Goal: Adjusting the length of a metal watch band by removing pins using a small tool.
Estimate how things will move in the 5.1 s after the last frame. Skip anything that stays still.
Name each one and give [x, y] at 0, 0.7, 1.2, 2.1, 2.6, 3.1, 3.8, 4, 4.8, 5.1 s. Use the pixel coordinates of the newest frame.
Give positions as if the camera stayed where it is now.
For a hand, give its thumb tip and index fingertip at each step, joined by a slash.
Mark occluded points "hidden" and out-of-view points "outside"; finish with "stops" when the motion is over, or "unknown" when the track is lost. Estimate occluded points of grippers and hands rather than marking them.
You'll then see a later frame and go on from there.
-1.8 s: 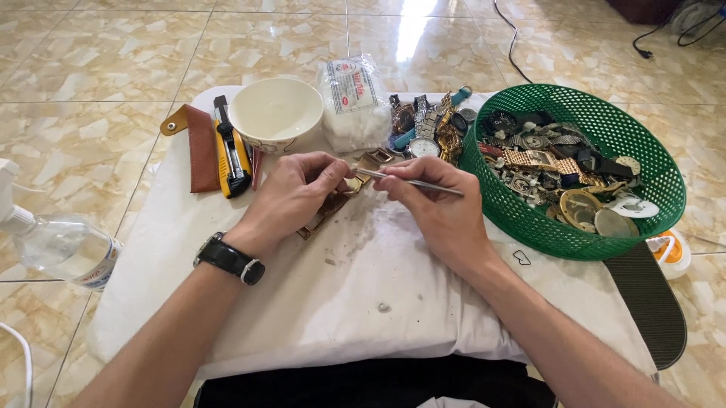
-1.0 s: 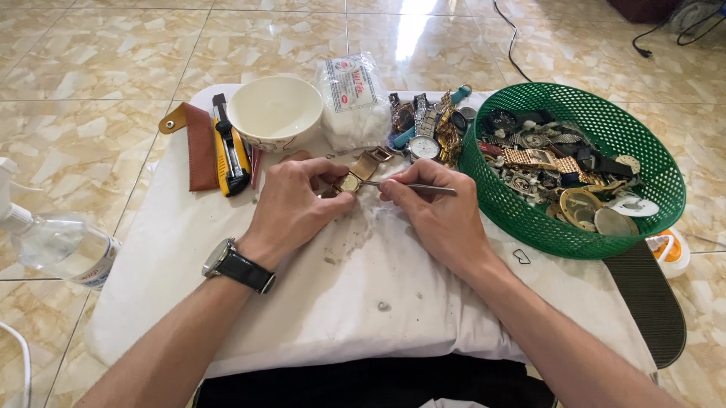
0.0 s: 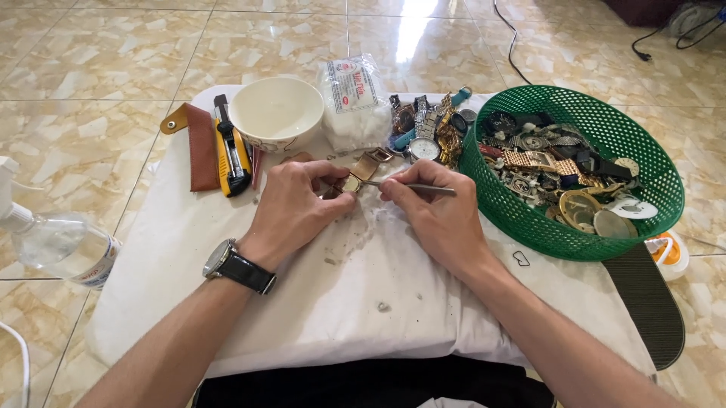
thin metal pin tool: [408, 186] [403, 200] [405, 200] [412, 186] [412, 187] [417, 184] [409, 191] [407, 187] [407, 187] [406, 193]
left hand: [362, 196]/[348, 174] [360, 197]/[348, 175] [361, 197]/[349, 175] [357, 192]/[359, 181] [355, 190]/[355, 183] [353, 195]/[352, 176] [357, 198]/[354, 175] [356, 197]/[352, 175] [356, 196]/[352, 174] [342, 194]/[354, 177]

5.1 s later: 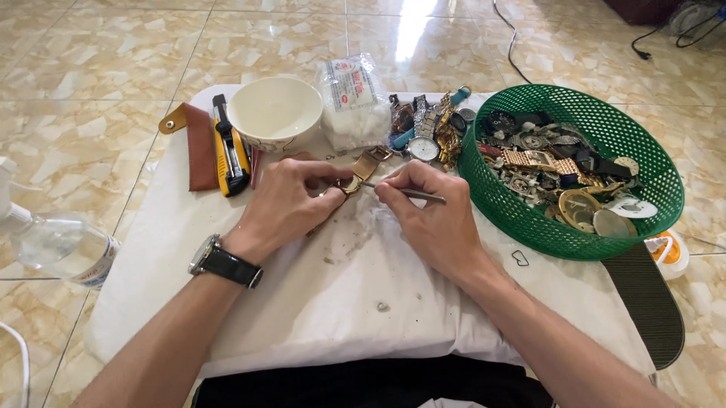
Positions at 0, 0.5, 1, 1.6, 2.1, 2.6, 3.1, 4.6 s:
thin metal pin tool: [404, 192] [399, 199] [397, 199] [402, 190] [395, 195] [392, 207] [389, 196] [396, 189]
left hand: [340, 193]/[352, 176] [335, 184]/[353, 173] [335, 187]/[352, 175] [342, 218]/[327, 197] [348, 214]/[332, 195] [347, 211]/[330, 195] [346, 210]/[328, 195] [346, 204]/[344, 189]
right hand: [380, 188]/[385, 194] [371, 193]/[378, 199] [370, 195]/[377, 201] [374, 191]/[381, 196] [364, 195]/[371, 197] [366, 203]/[379, 210] [364, 195]/[374, 199] [364, 195]/[373, 195]

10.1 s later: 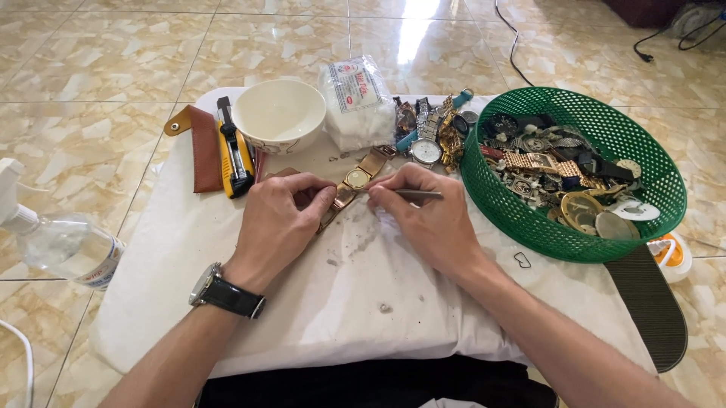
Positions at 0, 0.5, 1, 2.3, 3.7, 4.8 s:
right hand: [368, 198]/[375, 197] [366, 197]/[375, 198] [368, 201]/[374, 202] [358, 201]/[366, 199] [354, 205]/[362, 205] [354, 207]/[362, 203]

